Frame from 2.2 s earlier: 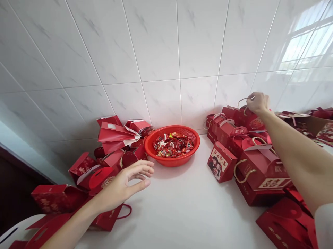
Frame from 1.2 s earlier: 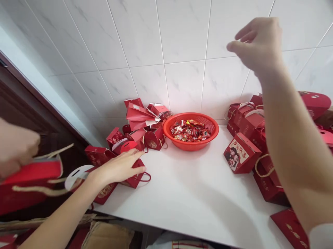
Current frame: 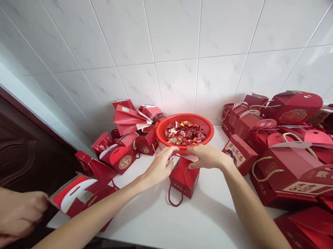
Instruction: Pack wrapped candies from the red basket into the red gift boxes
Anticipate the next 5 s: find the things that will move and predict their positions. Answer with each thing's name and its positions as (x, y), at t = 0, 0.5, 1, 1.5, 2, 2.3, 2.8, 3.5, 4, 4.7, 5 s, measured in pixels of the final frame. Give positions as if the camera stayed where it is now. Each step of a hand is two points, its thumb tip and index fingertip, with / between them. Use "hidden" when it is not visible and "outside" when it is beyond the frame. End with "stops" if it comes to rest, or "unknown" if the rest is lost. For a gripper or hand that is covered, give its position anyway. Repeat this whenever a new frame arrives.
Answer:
small red gift box with red cord handles: (184, 178) (183, 179) (180, 185) (180, 183) (177, 184) (177, 187) (186, 181) (193, 168) stops
left hand: (172, 159)/(181, 152) (170, 166)/(179, 154) (170, 166)/(182, 167) (176, 157)/(172, 170) (174, 168)/(178, 166) (160, 181)/(176, 160) (174, 182)/(181, 161) (184, 140)/(187, 139) (188, 145)/(189, 140) unknown
right hand: (188, 168)/(187, 159) (184, 170)/(190, 171) (188, 184)/(175, 181) (185, 183)/(176, 168) (190, 179)/(187, 166) (197, 175)/(191, 166) (192, 174)/(199, 167) (201, 141)/(200, 138) (196, 123)/(196, 123) (192, 123)/(193, 121) (190, 125)/(193, 125)

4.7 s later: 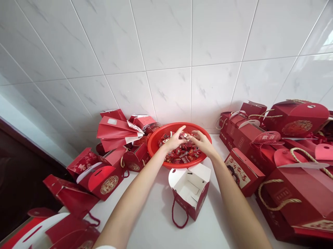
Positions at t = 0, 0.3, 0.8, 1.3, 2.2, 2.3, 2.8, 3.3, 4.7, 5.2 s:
handful of wrapped candies: (186, 137) (185, 137) (188, 136) (190, 136) (195, 134) (197, 133) (198, 134) (202, 133) (200, 136) (194, 138)
right hand: (188, 136)/(189, 133) (186, 139)/(189, 138) (188, 139)/(189, 136) (190, 136)/(193, 137) (193, 135)/(196, 131) (195, 136)/(198, 130) (197, 131)/(199, 131) (200, 130)/(201, 130) (198, 130)/(198, 130) (194, 132)/(194, 135)

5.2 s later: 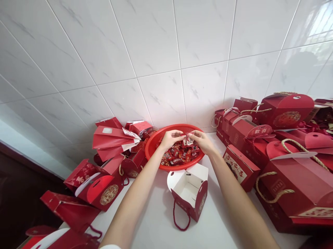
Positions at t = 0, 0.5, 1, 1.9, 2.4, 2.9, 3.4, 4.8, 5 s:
small red gift box with red cord handles: (189, 193) (189, 193) (189, 193) (189, 193) (189, 193) (190, 202) (185, 211) (192, 212) (198, 212)
handful of wrapped candies: (189, 139) (191, 137) (191, 136) (189, 151) (185, 204) (185, 204) hidden hidden hidden
left hand: (187, 138)/(183, 134) (177, 135)/(175, 138) (178, 157)/(184, 155) (178, 170)/(182, 164) (171, 190)/(173, 181) (174, 222)/(183, 189) (173, 209)/(176, 184) (191, 215)/(196, 191) (196, 210)/(204, 189)
right hand: (188, 133)/(190, 136) (189, 131)/(192, 133) (190, 131)/(192, 133) (184, 145)/(188, 148) (182, 173)/(185, 176) (202, 189)/(201, 175) (199, 210)/(183, 177) (203, 181)/(207, 174) (206, 184)/(210, 177)

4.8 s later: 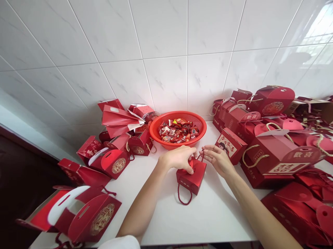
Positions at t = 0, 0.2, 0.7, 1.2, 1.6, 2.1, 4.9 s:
small red gift box with red cord handles: (191, 176) (197, 174) (196, 172) (194, 164) (205, 166) (263, 148) (283, 111)
left hand: (191, 175)/(195, 160) (196, 171)/(202, 157) (184, 177)/(190, 154) (184, 147)/(185, 143) (202, 142)/(198, 127) (207, 155)/(212, 142) (186, 183)/(195, 165)
right hand: (203, 150)/(205, 148) (207, 148)/(209, 146) (192, 167)/(193, 168) (212, 142)/(212, 145) (196, 149)/(205, 149) (303, 87)/(309, 81) unknown

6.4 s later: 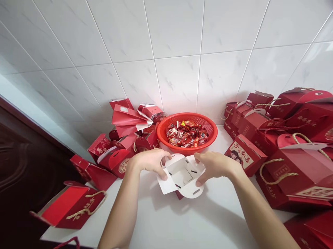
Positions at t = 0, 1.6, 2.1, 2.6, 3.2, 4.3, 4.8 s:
small red gift box with red cord handles: (182, 176) (189, 172) stops
handful of red wrapped candies: hidden hidden hidden (192, 128) (209, 120) (196, 125) (199, 123)
right hand: (197, 186)/(198, 166) (212, 134)/(213, 135) (196, 138)/(194, 131) (188, 129)/(192, 129) (203, 120)/(206, 119) (194, 126)/(193, 124) (194, 125)/(195, 123)

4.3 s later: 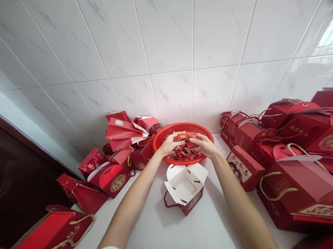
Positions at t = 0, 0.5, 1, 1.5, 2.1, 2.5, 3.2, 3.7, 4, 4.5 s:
small red gift box with red cord handles: (186, 189) (186, 189) (186, 189) (186, 189) (186, 194) (185, 194) (184, 202) (187, 201) stops
handful of red wrapped candies: (191, 138) (195, 135) (197, 133) (197, 133) (188, 165) (185, 191) hidden hidden hidden hidden
left hand: (188, 143)/(188, 135) (183, 142)/(185, 142) (182, 157)/(183, 154) (178, 181)/(183, 169) (168, 192)/(173, 180) (167, 197)/(173, 180) (177, 198)/(180, 180) (182, 201)/(178, 189) (187, 202)/(180, 192) (187, 203)/(184, 187)
right hand: (190, 139)/(188, 136) (190, 137)/(191, 135) (193, 135)/(194, 133) (194, 139)/(190, 134) (186, 177)/(187, 171) (195, 174)/(194, 166) (195, 212)/(191, 194) (193, 193)/(192, 186) (195, 194)/(187, 179) (194, 198)/(188, 183)

